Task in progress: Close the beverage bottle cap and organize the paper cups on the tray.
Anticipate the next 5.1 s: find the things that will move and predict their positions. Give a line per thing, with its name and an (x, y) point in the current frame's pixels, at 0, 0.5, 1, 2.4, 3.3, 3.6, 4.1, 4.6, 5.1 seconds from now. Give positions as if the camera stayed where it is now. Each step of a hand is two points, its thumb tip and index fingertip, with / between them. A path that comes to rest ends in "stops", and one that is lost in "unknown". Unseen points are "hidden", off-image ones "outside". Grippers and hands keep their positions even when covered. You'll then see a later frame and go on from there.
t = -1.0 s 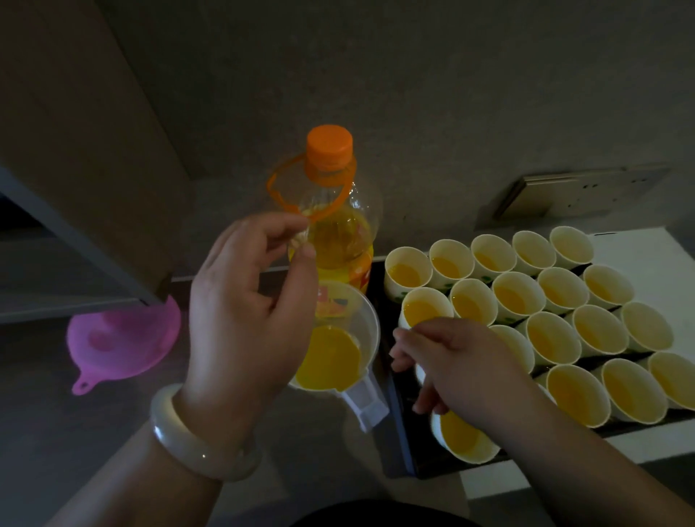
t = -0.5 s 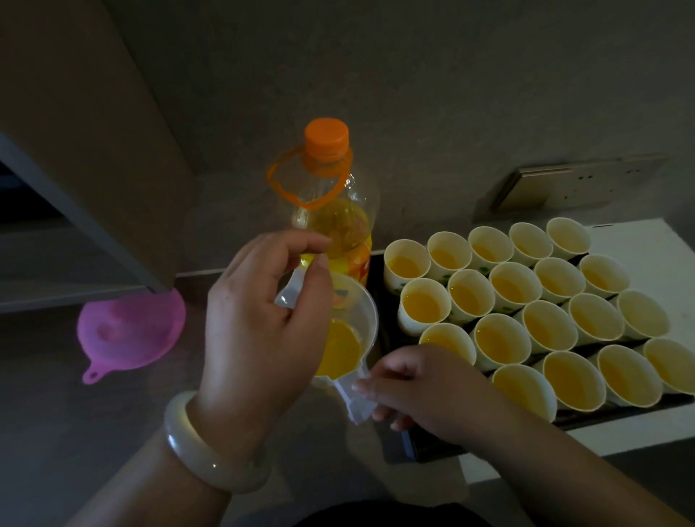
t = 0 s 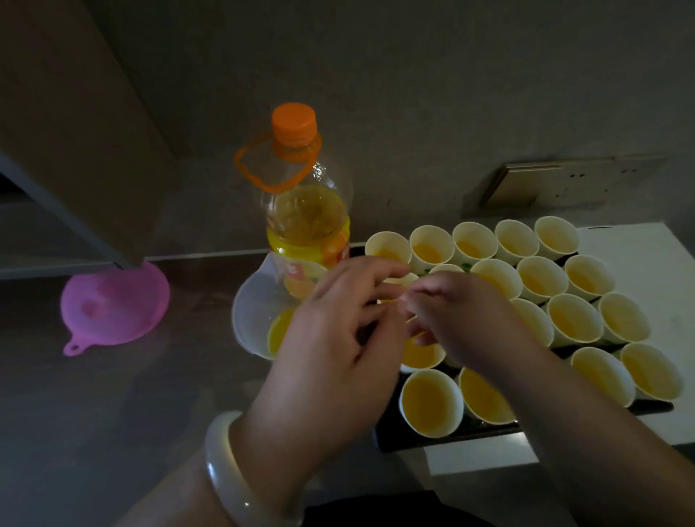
black tray of juice-filled paper cups: (510, 326) (510, 326) (510, 326) (511, 331) (510, 328) (511, 326) (513, 325) (515, 323) (531, 319)
left hand: (404, 301)/(415, 271) (413, 316)/(393, 271) (389, 308)/(375, 286) (374, 332)/(362, 321) (373, 337)/(361, 298) (378, 339)/(362, 300) (384, 333)/(372, 299) (388, 334)/(374, 296) (400, 327)/(385, 292)
right hand: (404, 294)/(395, 308) (501, 269)/(489, 273) (567, 238)/(552, 241) (605, 295)/(604, 294) (604, 307)/(597, 302) (604, 296)/(608, 299) (603, 296)/(606, 300) (607, 297)/(604, 297) (627, 299)/(621, 300)

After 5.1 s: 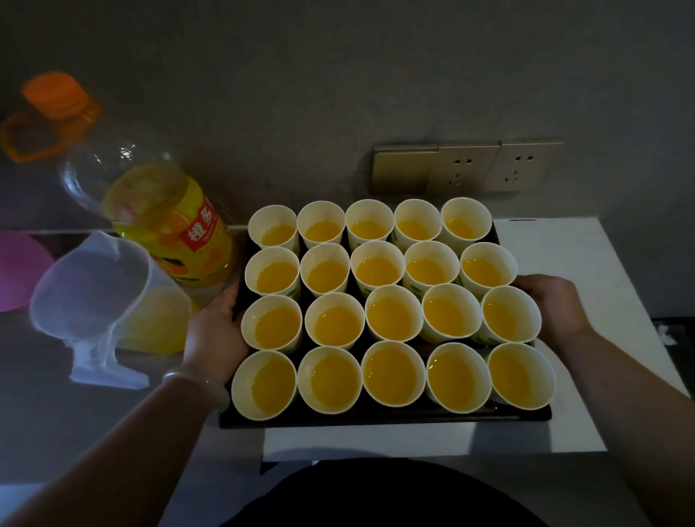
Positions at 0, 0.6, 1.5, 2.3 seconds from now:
black tray of juice-filled paper cups: (383, 315) (417, 312) (457, 310) (463, 304)
left hand: (259, 314)/(250, 278) (288, 312)/(278, 271) (336, 303)/(335, 270) (355, 304)/(346, 266)
right hand: (505, 299)/(495, 300) (539, 294)/(531, 294) (573, 296)/(567, 295) (572, 288)/(568, 285)

